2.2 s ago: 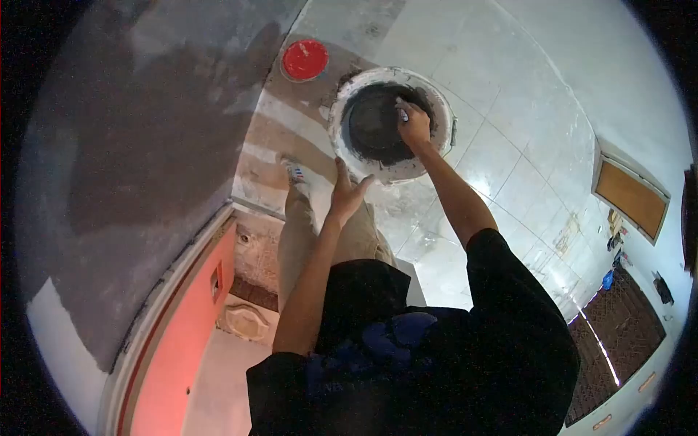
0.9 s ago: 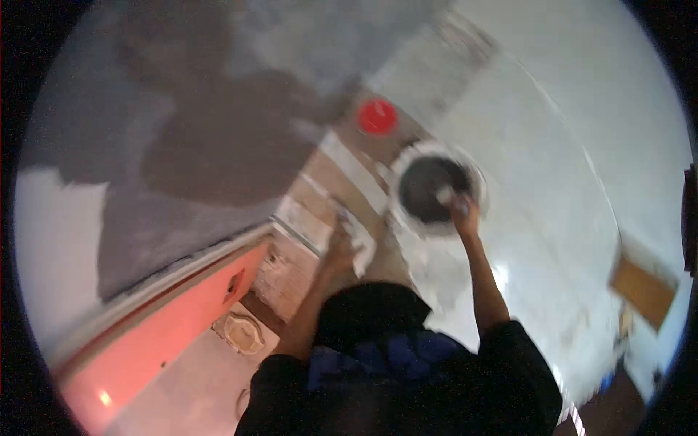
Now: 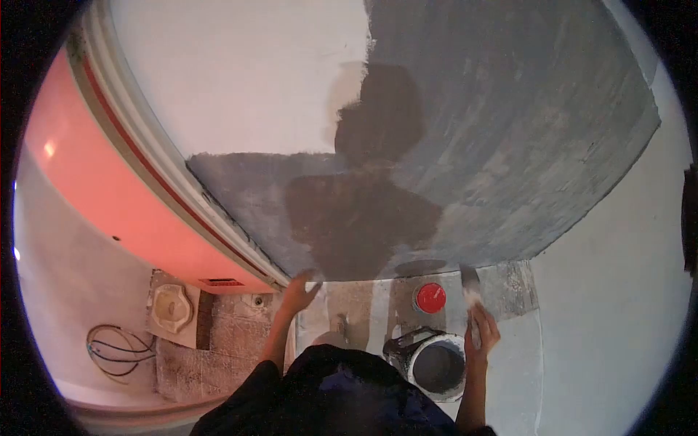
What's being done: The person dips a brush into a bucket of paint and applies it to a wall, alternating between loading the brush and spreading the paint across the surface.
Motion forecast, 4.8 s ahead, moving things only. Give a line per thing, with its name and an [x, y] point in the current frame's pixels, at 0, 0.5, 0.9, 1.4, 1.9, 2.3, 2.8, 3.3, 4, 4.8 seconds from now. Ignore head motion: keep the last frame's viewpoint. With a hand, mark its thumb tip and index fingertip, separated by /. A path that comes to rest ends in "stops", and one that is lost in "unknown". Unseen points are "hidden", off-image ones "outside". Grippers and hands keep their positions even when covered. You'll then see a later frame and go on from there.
paintbrush with blue-and-white patterned handle: [473, 305] [362, 136] [351, 113] [345, 117] [346, 136] [343, 146] [340, 148] [344, 128] [339, 136] [347, 167]
left hand: [319, 285]/[315, 271] [230, 101]/[216, 81] [224, 63]/[199, 43] stops
right hand: [473, 316]/[474, 310] [368, 154]/[357, 135] [359, 129]/[346, 109] [352, 124]/[341, 109] [350, 153]/[338, 133] [346, 156]/[337, 143] [345, 168]/[331, 145] [347, 147]/[336, 124] [342, 157]/[330, 134] [351, 182]/[342, 164]

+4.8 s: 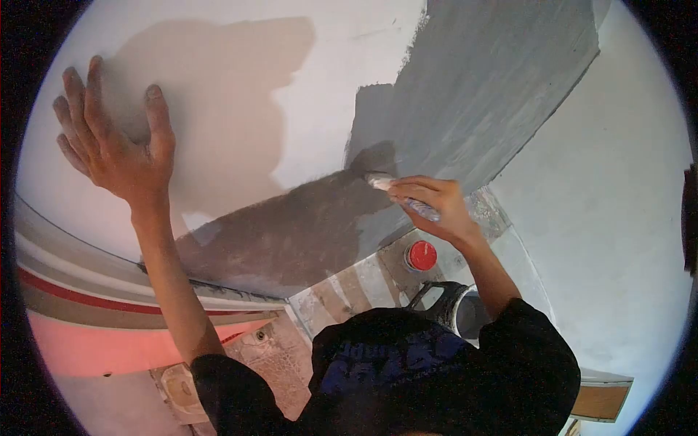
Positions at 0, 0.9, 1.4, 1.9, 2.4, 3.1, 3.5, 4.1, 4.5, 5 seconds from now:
paintbrush with blue-and-white patterned handle: [396, 190] [405, 165] [423, 177] [405, 152] [388, 159] [444, 116] [411, 167] [444, 121] [485, 89] [516, 6]
right hand: [404, 206]/[393, 190] [414, 177]/[405, 163] [436, 197]/[422, 179] [408, 170]/[401, 150] [394, 174]/[386, 158] [449, 135]/[443, 119] [419, 179]/[413, 169] [450, 133]/[447, 121] [490, 102]/[486, 89] [517, 14]/outside

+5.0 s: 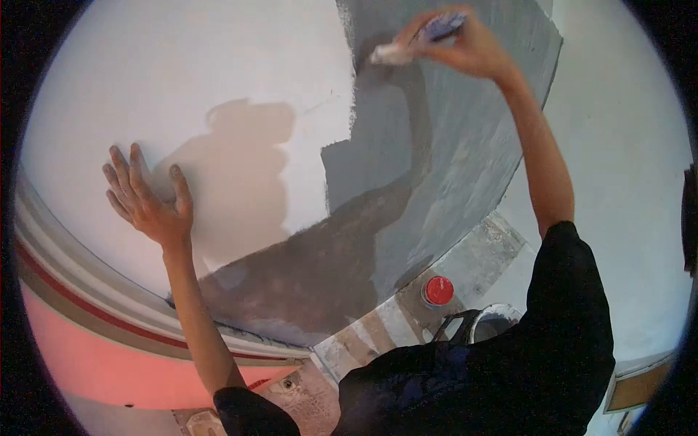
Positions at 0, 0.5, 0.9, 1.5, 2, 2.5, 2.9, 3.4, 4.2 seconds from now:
paintbrush with blue-and-white patterned handle: [412, 44] [489, 254] [526, 328] [493, 333] [487, 331] [498, 329] [510, 339] [527, 312] [375, 155]
left hand: [171, 162]/[135, 141] [323, 272]/[308, 257] [469, 349]/[466, 342] [482, 339]/[465, 328] [483, 337]/[465, 329] [474, 339]/[463, 329] [435, 359]/[426, 350] [365, 345]/[353, 336] [170, 177]/[136, 152]
right hand: [413, 50]/[409, 36] [484, 250]/[488, 249] [524, 331]/[524, 329] [492, 341]/[491, 332] [486, 339]/[484, 330] [496, 334]/[498, 328] [509, 342]/[513, 338] [527, 318]/[528, 315] [380, 166]/[376, 153]

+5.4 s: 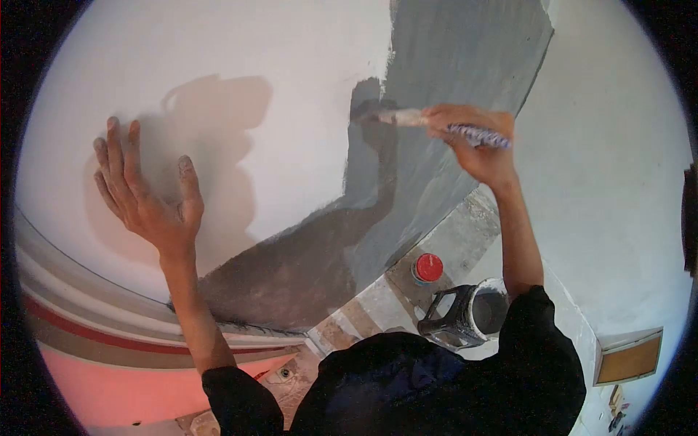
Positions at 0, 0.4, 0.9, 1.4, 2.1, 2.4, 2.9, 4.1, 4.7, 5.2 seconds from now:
paintbrush with blue-and-white patterned handle: [430, 121] [418, 91] [433, 131] [451, 77] [412, 139] [436, 93] [437, 80] [435, 77] [451, 97] [465, 95]
right hand: [434, 131]/[433, 117] [419, 102]/[416, 89] [436, 140]/[434, 126] [451, 89]/[447, 74] [418, 152]/[413, 140] [431, 110]/[432, 94] [442, 100]/[436, 84] [434, 102]/[431, 81] [444, 106]/[446, 92] [453, 99]/[459, 88]

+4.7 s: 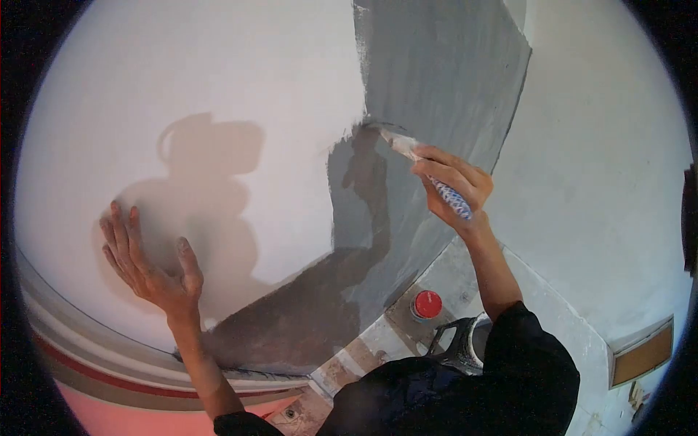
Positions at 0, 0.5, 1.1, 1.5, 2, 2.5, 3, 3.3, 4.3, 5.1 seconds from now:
paintbrush with blue-and-white patterned handle: [422, 161] [435, 160] [432, 155] [425, 137] [435, 148] [417, 123] [440, 115] [425, 143] [409, 29] [437, 35]
right hand: [417, 169]/[415, 159] [424, 163]/[427, 155] [422, 162]/[424, 150] [417, 150]/[422, 134] [422, 153]/[430, 139] [412, 135]/[417, 119] [429, 124]/[435, 110] [419, 147]/[422, 131] [415, 32]/[412, 21] [443, 45]/[435, 27]

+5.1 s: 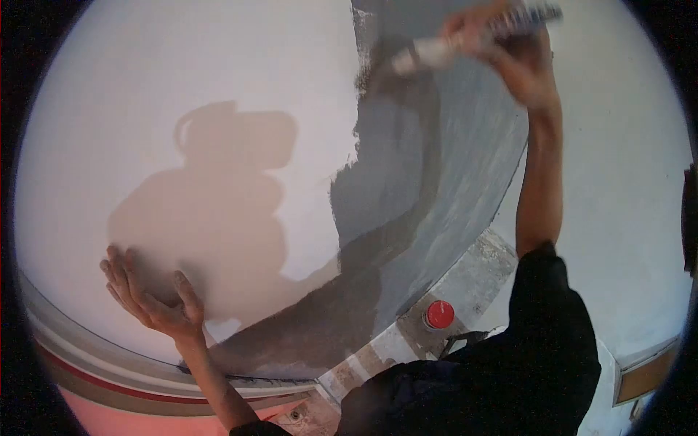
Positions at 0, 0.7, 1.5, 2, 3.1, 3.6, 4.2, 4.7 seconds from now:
paintbrush with blue-and-white patterned handle: [456, 46] [443, 174] [446, 273] [501, 373] [501, 355] [502, 355] [523, 360] [512, 366]
left hand: [170, 268]/[128, 250] [168, 268]/[127, 250] [180, 294]/[141, 276] [415, 376]/[416, 362] [485, 371]/[471, 355] [484, 371]/[470, 355] [450, 373]/[439, 368] [389, 385]/[378, 379]
right hand: [463, 58]/[453, 35] [449, 180]/[443, 168] [455, 266]/[457, 253] [509, 377]/[506, 372] [500, 363]/[499, 354] [502, 357]/[502, 353] [527, 363]/[526, 362] [505, 367]/[509, 361]

